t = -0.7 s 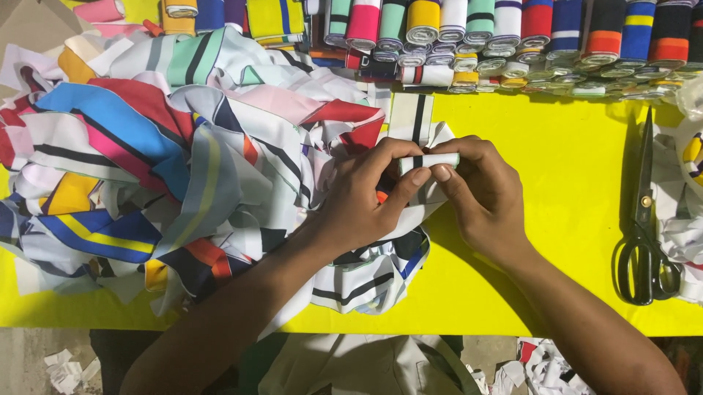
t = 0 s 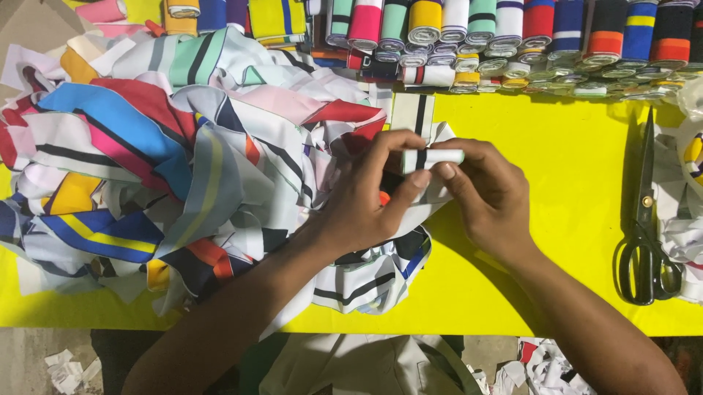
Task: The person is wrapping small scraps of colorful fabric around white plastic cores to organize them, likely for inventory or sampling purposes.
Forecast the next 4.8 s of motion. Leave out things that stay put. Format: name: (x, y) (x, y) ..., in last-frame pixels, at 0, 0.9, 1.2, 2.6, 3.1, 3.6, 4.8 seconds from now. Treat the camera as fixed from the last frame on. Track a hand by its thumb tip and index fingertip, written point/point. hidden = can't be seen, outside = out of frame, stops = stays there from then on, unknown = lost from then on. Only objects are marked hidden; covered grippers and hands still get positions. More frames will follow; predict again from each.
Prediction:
white fabric strip roll with black stripe: (433, 159) (430, 160) (428, 154) (430, 157) (419, 162) (533, 110) (439, 166)
left hand: (423, 178)/(423, 139) (419, 171)/(421, 139) (414, 169)/(418, 147) (417, 172)/(423, 147) (429, 186)/(422, 135) (438, 209)/(428, 196) (425, 184)/(423, 154)
right hand: (447, 170)/(439, 145) (448, 172)/(443, 150) (444, 162)/(435, 131) (447, 169)/(441, 148) (432, 173)/(424, 146) (537, 131)/(558, 112) (449, 175)/(448, 157)

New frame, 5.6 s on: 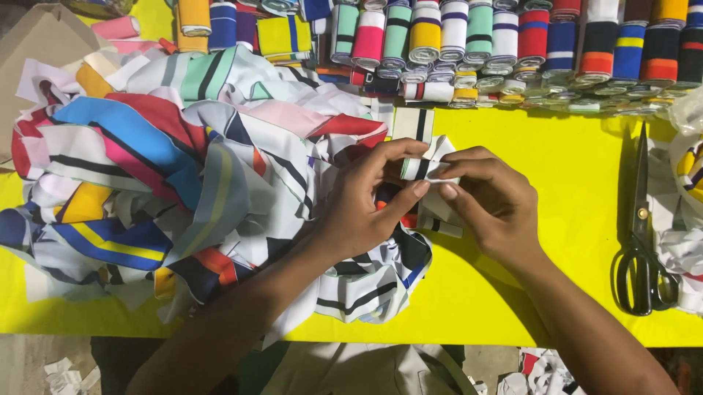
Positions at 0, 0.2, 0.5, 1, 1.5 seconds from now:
right hand: (444, 190)/(440, 171) (442, 184)/(441, 155) (441, 183)/(438, 152) (444, 183)/(440, 163) (450, 182)/(446, 162)

